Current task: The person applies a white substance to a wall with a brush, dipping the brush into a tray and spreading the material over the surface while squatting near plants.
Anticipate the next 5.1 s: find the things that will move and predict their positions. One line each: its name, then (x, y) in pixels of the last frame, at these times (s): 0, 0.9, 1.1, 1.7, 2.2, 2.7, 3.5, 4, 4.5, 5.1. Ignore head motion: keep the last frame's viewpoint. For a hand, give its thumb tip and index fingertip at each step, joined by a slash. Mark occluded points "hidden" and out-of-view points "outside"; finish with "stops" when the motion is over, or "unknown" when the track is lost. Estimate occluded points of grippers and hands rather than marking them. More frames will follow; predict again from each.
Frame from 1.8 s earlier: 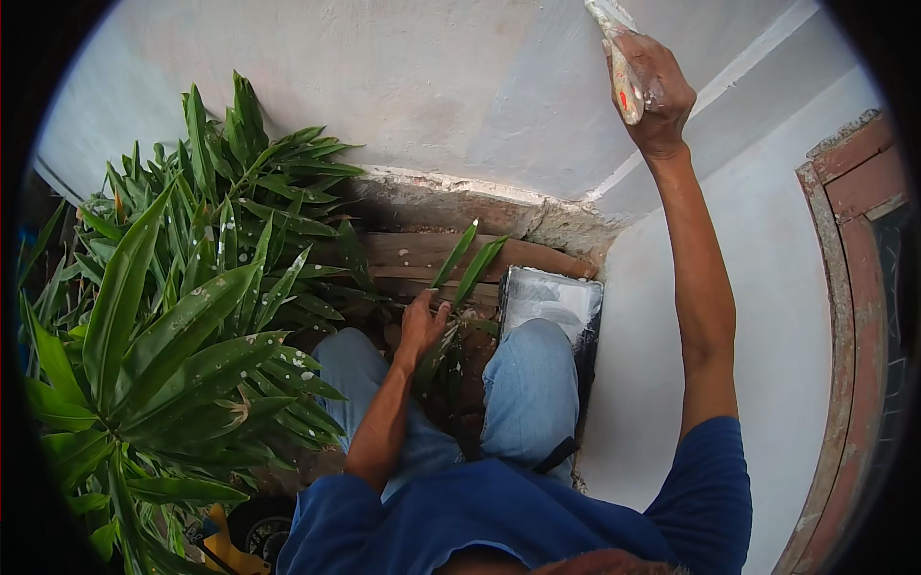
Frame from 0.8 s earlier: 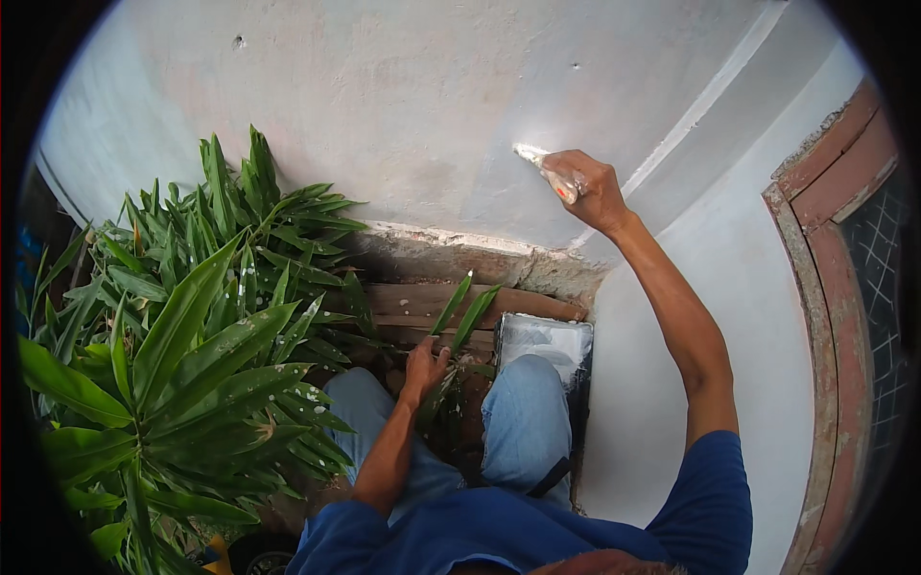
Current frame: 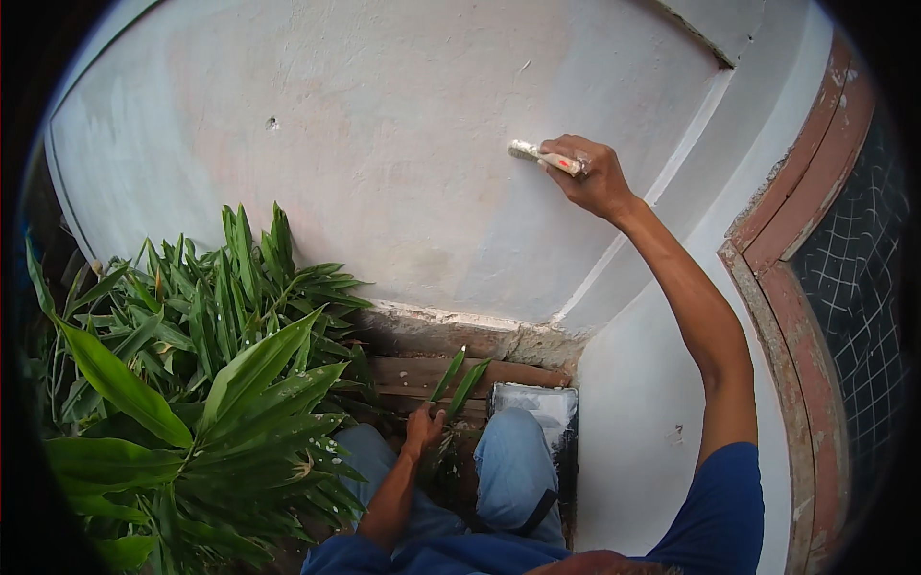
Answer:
paintbrush with white-stained handle: (541, 155) (586, 31) (530, 92) (562, 379) (534, 401) (568, 405) (555, 407) hidden hidden (557, 404)
left hand: (444, 410)/(434, 407) (441, 414)/(431, 408) (436, 412)/(425, 404) (427, 422)/(413, 411) (420, 439)/(411, 424) (399, 458)/(391, 451) (400, 462)/(392, 453) (421, 459)/(416, 456) (407, 442)/(415, 444) (408, 469)/(411, 472)
right hand: (555, 161)/(549, 149) (568, 45)/(569, 36) (533, 116)/(522, 97) (559, 377)/(566, 375) (530, 400)/(541, 402) (566, 405)/(574, 409) (553, 408)/(556, 402) (540, 409)/(546, 405) (537, 410)/(541, 405) (553, 405)/(558, 400)

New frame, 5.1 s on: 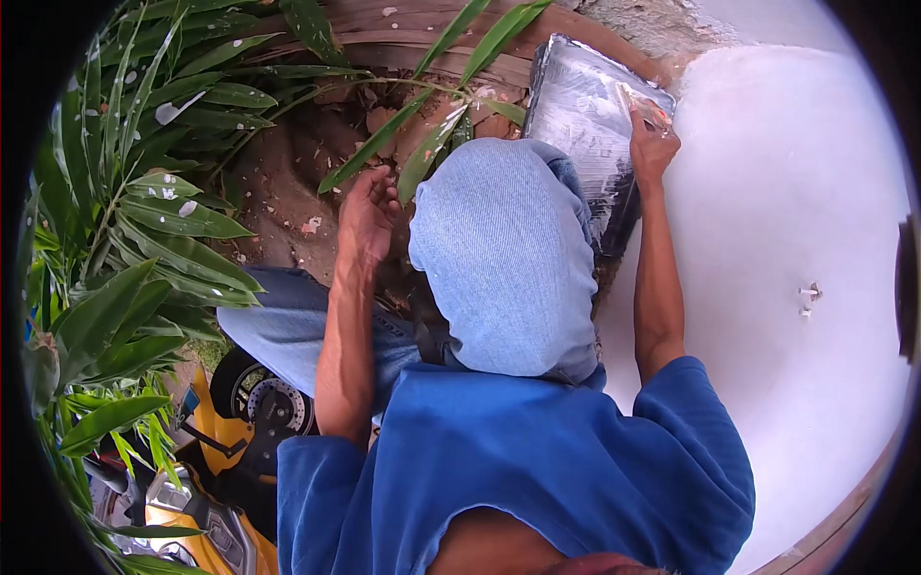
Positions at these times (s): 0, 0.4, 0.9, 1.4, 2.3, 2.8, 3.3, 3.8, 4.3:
paintbrush with white-stained handle: (640, 108) (602, 107) (597, 81) (604, 45) outside outside outside hidden hidden
left hand: (380, 168)/(385, 171) (379, 168)/(380, 170) (377, 171)/(379, 168) (392, 154)/(395, 155) (380, 175)/(382, 170) (389, 177)/(382, 165) (373, 166)/(377, 154) (387, 153)/(392, 137) (396, 145)/(402, 133)
right hand: (635, 107)/(643, 103) (605, 105)/(613, 102) (590, 89)/(597, 84) (602, 51)/(609, 43) outside outside outside unknown

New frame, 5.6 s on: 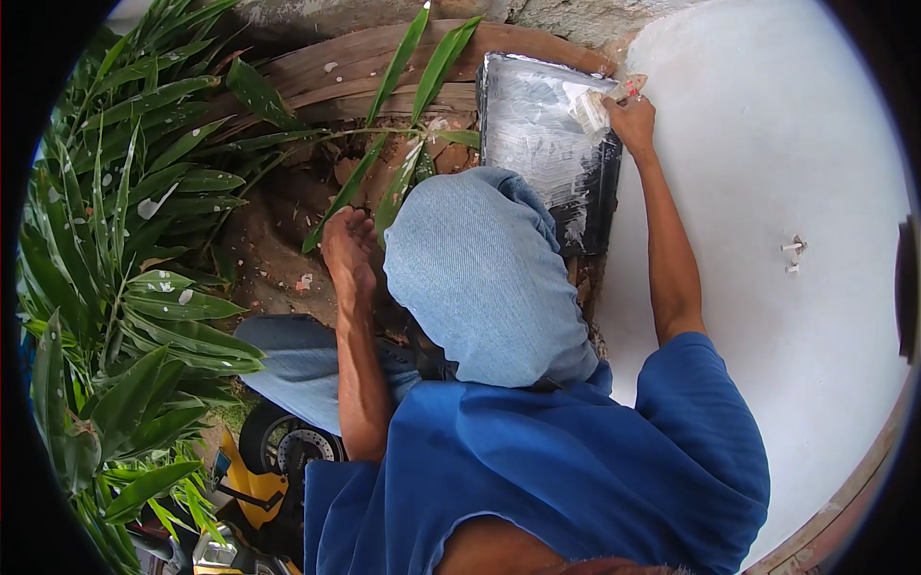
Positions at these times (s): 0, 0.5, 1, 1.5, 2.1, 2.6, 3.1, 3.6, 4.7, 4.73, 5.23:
paintbrush with white-stained handle: (604, 103) (588, 103) (558, 106) (538, 56) hidden hidden hidden hidden outside outside (613, 107)
left hand: (347, 211)/(352, 208) (345, 212)/(349, 207) (342, 210)/(349, 205) (348, 204)/(355, 202) (361, 196)/(370, 194) (366, 214)/(377, 207) (371, 203)/(381, 198) (368, 199)/(380, 209) (356, 220)/(360, 218) stops
right hand: (600, 101)/(615, 108) (586, 105)/(601, 107) (558, 106)/(564, 98) (569, 43)/(556, 36) unknown

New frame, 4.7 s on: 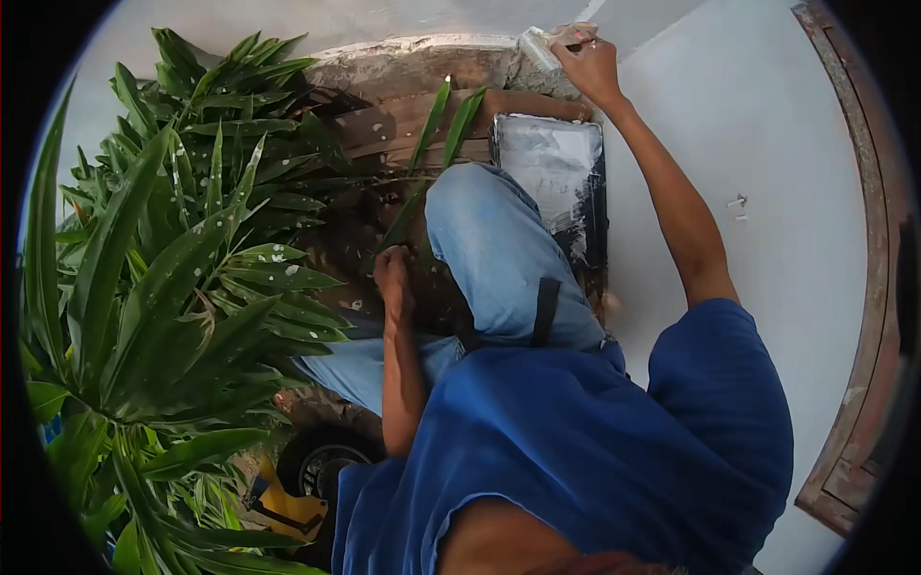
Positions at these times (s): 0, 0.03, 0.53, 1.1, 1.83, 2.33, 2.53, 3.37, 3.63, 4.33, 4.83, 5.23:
paintbrush with white-stained handle: (555, 43) (564, 58) (592, 144) (570, 144) (548, 153) (557, 120) outside hidden hidden hidden hidden hidden
right hand: (539, 38)/(551, 39) (555, 56)/(572, 60) (584, 145)/(595, 149) (566, 141)/(580, 146) (550, 158)/(549, 152) (577, 109)/(570, 106) outside unknown

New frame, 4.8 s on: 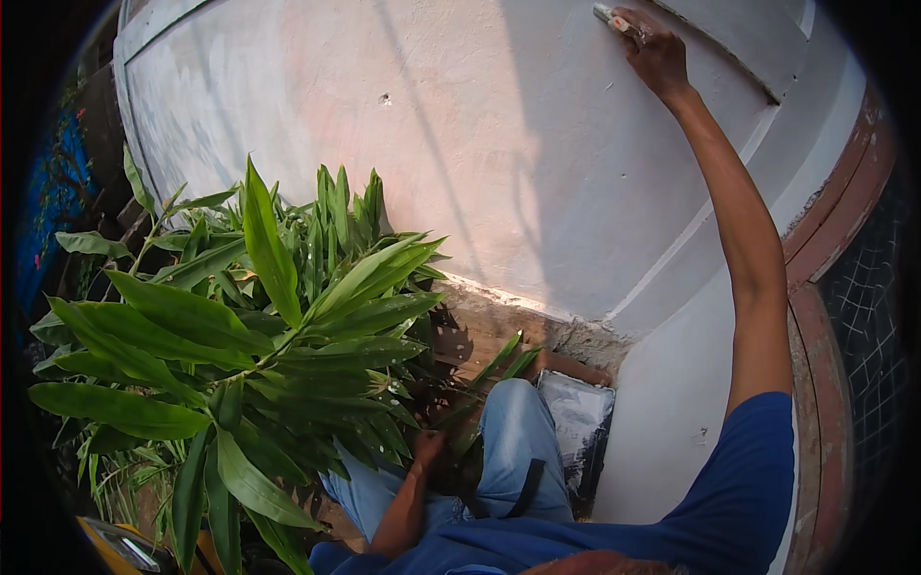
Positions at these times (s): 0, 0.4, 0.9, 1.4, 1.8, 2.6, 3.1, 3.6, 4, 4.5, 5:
paintbrush with white-stained handle: (617, 23) (569, 127) (546, 184) (586, 154) (578, 155) (608, 373) (594, 396) (563, 394) (572, 382) (501, 286) (492, 298)
left hand: (443, 431)/(442, 442) (441, 431)/(440, 442) (438, 431)/(439, 437) (432, 433)/(431, 437) (435, 435)/(436, 440) (446, 436)/(447, 440) (441, 445)/(440, 446) (445, 453)/(445, 449) (455, 443)/(450, 452) (450, 437)/(447, 441) (450, 445)/(444, 446)
right hand: (613, 31)/(610, 22) (575, 127)/(570, 116) (555, 187)/(548, 179) (586, 170)/(584, 166) (579, 166)/(577, 157) (604, 369)/(612, 377) (586, 396)/(595, 401) (561, 393)/(568, 392) (584, 376)/(581, 373) (502, 287)/(500, 279) (493, 293)/(488, 284)

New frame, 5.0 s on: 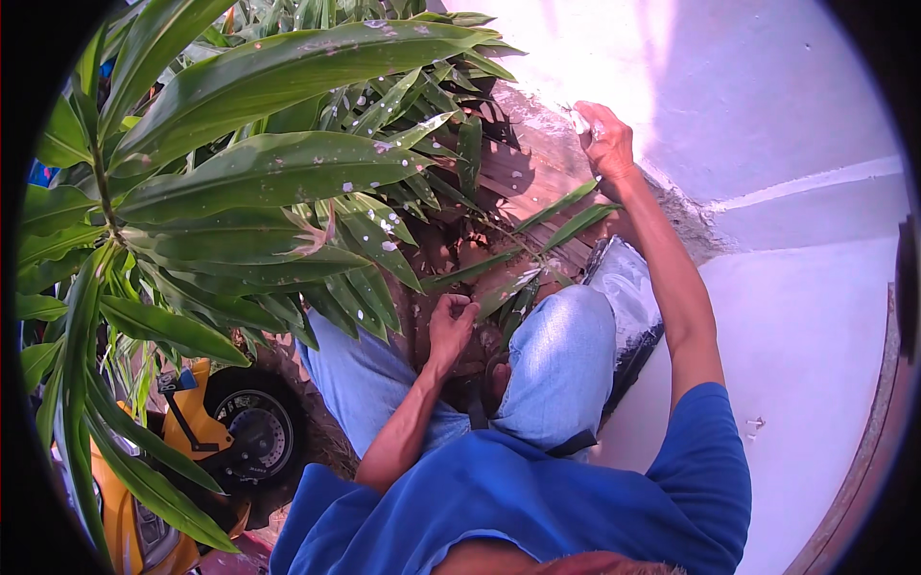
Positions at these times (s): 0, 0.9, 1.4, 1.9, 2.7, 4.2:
paintbrush with white-stained handle: (580, 122) (572, 127) (636, 15) (578, 114) (648, 19) hidden
left hand: (474, 304)/(468, 303) (482, 305)/(474, 303) (481, 299)/(471, 296) (488, 299)/(479, 296) (494, 287)/(486, 284) (474, 275)/(472, 277)
right hand: (583, 116)/(579, 102) (580, 129)/(562, 113) (639, 22)/(635, 6) (586, 113)/(573, 101) (649, 15)/(645, 11) unknown

